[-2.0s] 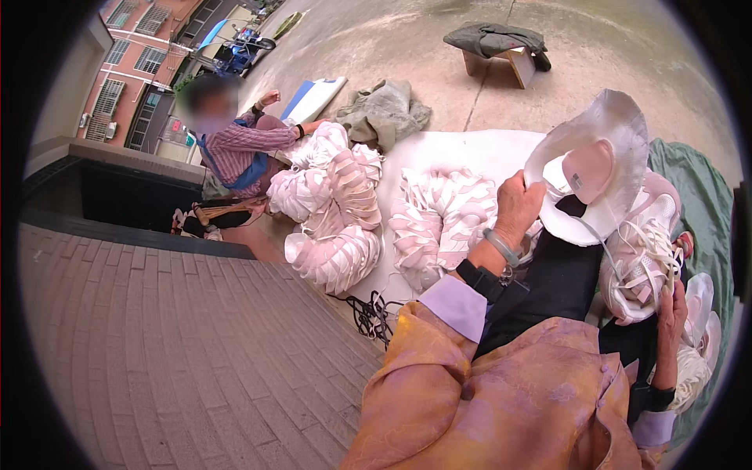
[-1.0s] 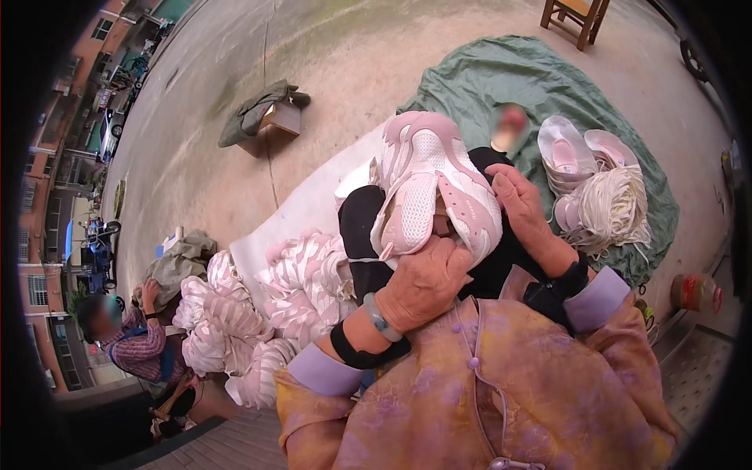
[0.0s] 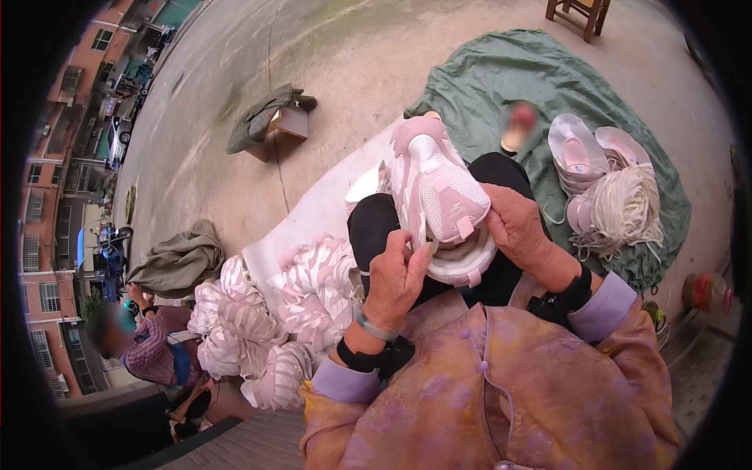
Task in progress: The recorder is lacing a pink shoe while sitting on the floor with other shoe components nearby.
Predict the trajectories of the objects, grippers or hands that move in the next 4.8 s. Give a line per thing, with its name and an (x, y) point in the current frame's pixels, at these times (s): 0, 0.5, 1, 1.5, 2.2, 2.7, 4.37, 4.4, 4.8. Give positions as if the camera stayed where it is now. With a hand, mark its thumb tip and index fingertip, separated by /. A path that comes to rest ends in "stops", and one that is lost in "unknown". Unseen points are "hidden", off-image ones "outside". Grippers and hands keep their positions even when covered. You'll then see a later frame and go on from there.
pink and white shoe upper: (437, 188) (438, 198) (442, 191) (449, 189) (455, 204) (460, 197) (444, 201) stops
stack of laced pink shoe uppers: (458, 264) (458, 281) hidden hidden hidden hidden hidden hidden hidden
left hand: (426, 247)/(414, 242) (426, 266)/(411, 248) (460, 264)/(469, 216) (495, 304)/(483, 215) (454, 246)/(457, 240) (454, 250)/(458, 242) (425, 199)/(427, 205) (422, 201)/(424, 207) (431, 205)/(427, 208)
right hand: (484, 207)/(477, 190) (484, 228)/(480, 208) (495, 228)/(491, 208) (488, 238)/(485, 213) (605, 207)/(604, 206) (599, 199)/(600, 201) (512, 155)/(512, 160) (517, 152)/(518, 156) (540, 144)/(541, 147)

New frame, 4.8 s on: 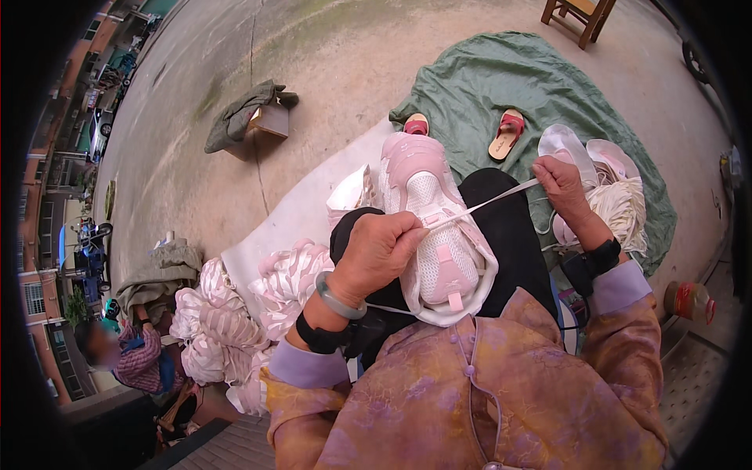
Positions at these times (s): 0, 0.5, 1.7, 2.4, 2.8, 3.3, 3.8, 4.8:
white flat shoelace: (472, 209) (440, 212) (433, 217) (433, 220) (432, 223) (427, 218) (423, 220) (435, 227)
left hand: (421, 233)/(417, 234) (438, 217)/(429, 219) (430, 225)/(417, 218) (426, 235)/(417, 224) (427, 230)/(423, 224) (343, 224)/(348, 235) (374, 254)/(364, 219) (110, 251)/(112, 243)
right hand: (535, 165)/(536, 167) (451, 218)/(442, 202) (452, 212)/(452, 206) (447, 219)/(448, 214) (441, 223)/(441, 222) (478, 211)/(472, 201) (495, 203)/(496, 198) (698, 116)/(695, 100)

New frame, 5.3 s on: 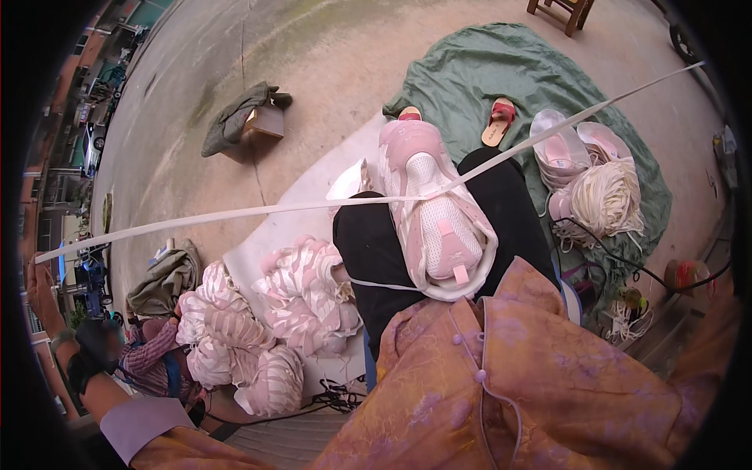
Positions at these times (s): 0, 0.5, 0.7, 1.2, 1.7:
white flat shoelace: (425, 196) (394, 184) (414, 202) stops
left hand: (34, 260)/(38, 251) (81, 263)/(86, 278) (236, 272)/(237, 291) (417, 217)/(417, 217) (385, 218)/(389, 221)

